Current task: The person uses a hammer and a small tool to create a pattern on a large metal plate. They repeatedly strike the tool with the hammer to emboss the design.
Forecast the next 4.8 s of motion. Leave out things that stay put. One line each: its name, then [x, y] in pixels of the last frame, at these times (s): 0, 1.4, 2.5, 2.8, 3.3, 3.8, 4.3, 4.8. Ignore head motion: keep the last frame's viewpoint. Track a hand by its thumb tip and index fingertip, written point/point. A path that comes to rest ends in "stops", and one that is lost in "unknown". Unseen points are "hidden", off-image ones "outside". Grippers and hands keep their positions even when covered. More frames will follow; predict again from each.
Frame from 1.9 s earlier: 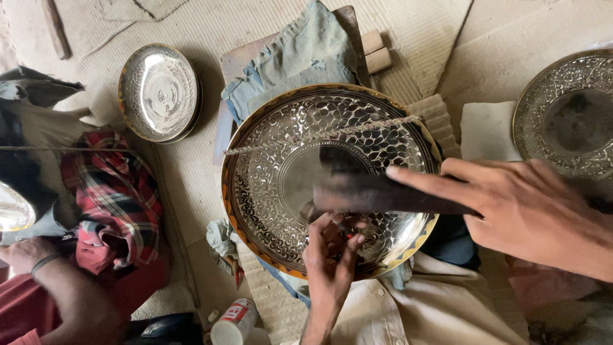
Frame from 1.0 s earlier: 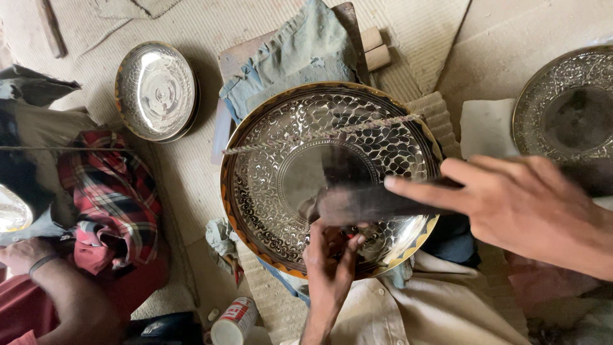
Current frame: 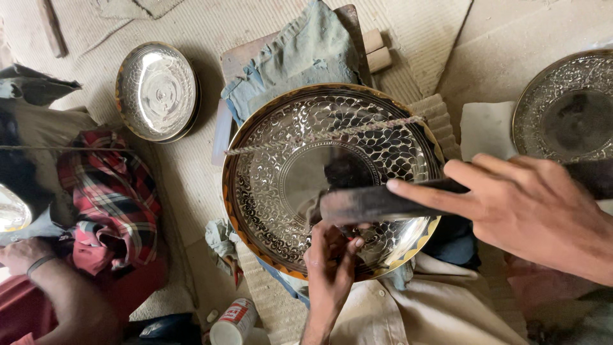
dark wooden mallet stick: [431, 196] [431, 190] [422, 191] [421, 193] [423, 192] [421, 191] [423, 195] [516, 230]
right hand: [478, 196]/[406, 176] [488, 187]/[403, 174] [478, 206]/[394, 175] [477, 206]/[398, 167] [481, 200]/[400, 172] [475, 198]/[405, 166] [479, 196]/[405, 176] [446, 235]/[463, 221]

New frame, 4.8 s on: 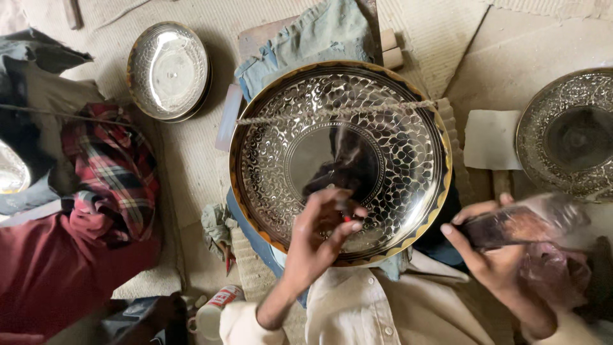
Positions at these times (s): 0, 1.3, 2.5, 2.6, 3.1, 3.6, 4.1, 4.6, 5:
dark wooden mallet stick: [512, 223] [565, 276] [520, 241] [517, 239] [521, 238] [501, 240] [501, 242] [510, 217] [584, 283]
small metal chisel with red band: [345, 215] [406, 248] [406, 237] [405, 237] [405, 237] [404, 237] [402, 235] [404, 227] [408, 234]
left hand: [353, 225]/[348, 195] [392, 256]/[426, 240] [377, 238]/[425, 224] [380, 241]/[424, 227] [365, 237]/[423, 227] [366, 240]/[424, 223] [368, 237]/[423, 222] [381, 235]/[419, 214] [366, 235]/[425, 221]
right hand: [443, 226]/[461, 212] [506, 295]/[525, 267] [530, 275]/[539, 227] [536, 276]/[536, 243] [531, 273]/[542, 235] [533, 270]/[530, 220] [515, 266]/[525, 226] [456, 244]/[477, 232] [546, 263]/[564, 262]

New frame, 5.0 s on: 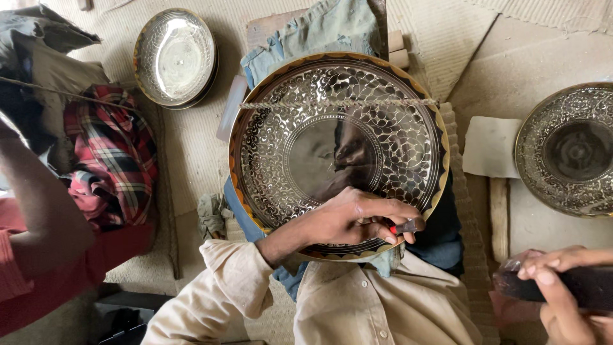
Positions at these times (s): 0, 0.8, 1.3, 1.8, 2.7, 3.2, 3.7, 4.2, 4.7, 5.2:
dark wooden mallet stick: [570, 286] [478, 219] [504, 204] [472, 216] [503, 222] [536, 188] [459, 208] [505, 177] [460, 197] [491, 174]
small metal chisel with red band: [400, 228] [399, 220] [398, 218] [397, 220] [385, 204] [396, 215] [396, 215] [396, 210] stops
left hand: [359, 227]/[418, 215] [388, 225]/[403, 213] [387, 227]/[406, 203] [382, 223]/[404, 207] [384, 219]/[399, 184] [374, 221]/[409, 199] [366, 225]/[408, 209] [373, 220]/[405, 193] [375, 218]/[402, 192] [382, 218]/[399, 188]
right hand: [534, 264]/[551, 264] [502, 251]/[515, 199] [504, 245]/[514, 193] [509, 245]/[504, 191] [469, 239]/[499, 207] [484, 231]/[503, 221] [502, 246]/[503, 205] [488, 231]/[486, 184] [501, 226]/[475, 176] [494, 221]/[486, 163]

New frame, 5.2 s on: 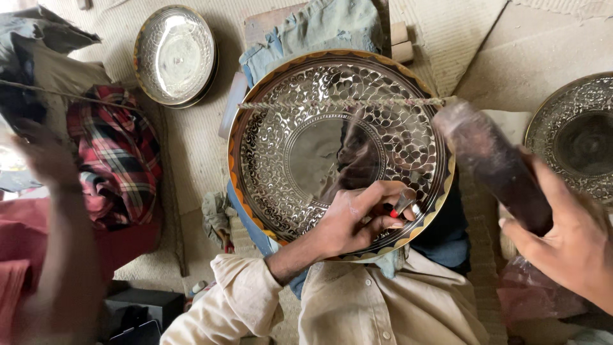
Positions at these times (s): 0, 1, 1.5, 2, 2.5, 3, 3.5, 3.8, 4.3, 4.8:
dark wooden mallet stick: [500, 171] [500, 176] [506, 208] [582, 221] [517, 168] [457, 184] [485, 166] [467, 183] [470, 183] [493, 172]
small metal chisel with red band: [398, 208] [397, 210] [382, 196] [397, 205] [394, 202] stops
left hand: [386, 217]/[404, 187] [382, 219]/[402, 190] [386, 209]/[386, 180] [392, 217]/[404, 188] [384, 213]/[396, 182] [386, 213]/[395, 186] [386, 212]/[389, 182] [385, 211]/[390, 180] [389, 213]/[394, 181] [388, 214]/[394, 185]
right hand: [502, 219]/[495, 160] [505, 220]/[497, 157] [443, 222]/[459, 210] [524, 218]/[539, 209] [495, 215]/[505, 178] [515, 211]/[478, 161] [513, 218]/[488, 173] [519, 213]/[492, 166] [519, 210]/[503, 152] [527, 212]/[499, 157]

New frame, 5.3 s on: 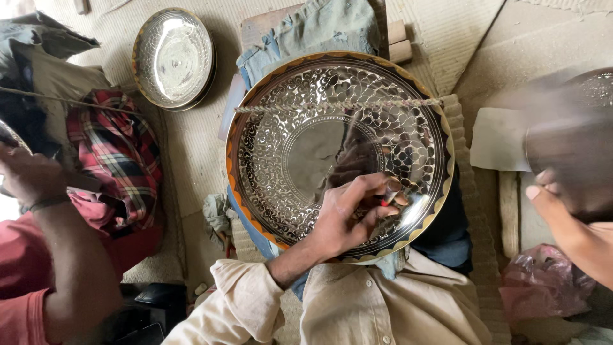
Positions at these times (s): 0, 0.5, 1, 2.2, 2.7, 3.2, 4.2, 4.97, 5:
dark wooden mallet stick: [570, 153] [449, 177] [460, 167] [476, 174] [455, 185] [505, 212] [577, 228] [453, 188] [443, 195]
small metal chisel with red band: [387, 198] [384, 198] [383, 197] [384, 198] [384, 201] [344, 197] [384, 216] [379, 210] [379, 210]
left hand: [383, 208]/[387, 177] [382, 204]/[381, 185] [385, 206]/[383, 181] [379, 207]/[385, 184] [382, 209]/[384, 187] [352, 206]/[345, 181] [362, 229]/[395, 197] [368, 222]/[383, 194] [370, 222]/[383, 195]
right hand: [531, 197]/[544, 174] [496, 194]/[487, 147] [513, 193]/[479, 155] [514, 201]/[485, 152] [507, 204]/[477, 154] [446, 226]/[464, 214] [520, 229]/[532, 214] [486, 223]/[467, 163] [485, 223]/[465, 162]

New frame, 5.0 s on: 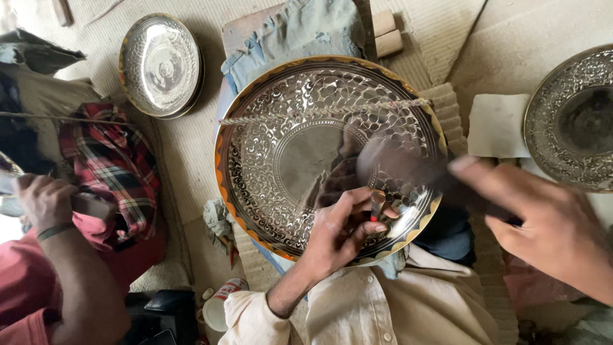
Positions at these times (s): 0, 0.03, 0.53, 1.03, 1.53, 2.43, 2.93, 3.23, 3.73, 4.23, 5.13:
dark wooden mallet stick: [450, 184] [441, 192] [455, 175] [440, 192] [464, 168] [429, 171] [423, 151] [422, 132] [408, 164] [410, 176] [410, 169]
small metal chisel with red band: [375, 212] [375, 212] [375, 212] [376, 213] [375, 211] [360, 211] [363, 209] [355, 209] stops
left hand: [366, 224]/[379, 196] [367, 224]/[379, 197] [365, 225]/[376, 197] [373, 223]/[374, 203] [365, 225]/[377, 195] [372, 218]/[357, 195] [374, 219]/[363, 193] [368, 217]/[350, 195] [366, 219]/[348, 195] [365, 218]/[347, 193] [365, 218]/[353, 195]
right hand: [486, 218]/[463, 159] [485, 217]/[461, 158] [488, 216]/[463, 159] [488, 215]/[468, 154] [491, 216]/[466, 157] [485, 194]/[451, 144] [470, 187]/[422, 142] [469, 177]/[446, 115] [482, 184]/[411, 140] [487, 180]/[412, 150] [477, 185]/[411, 142]

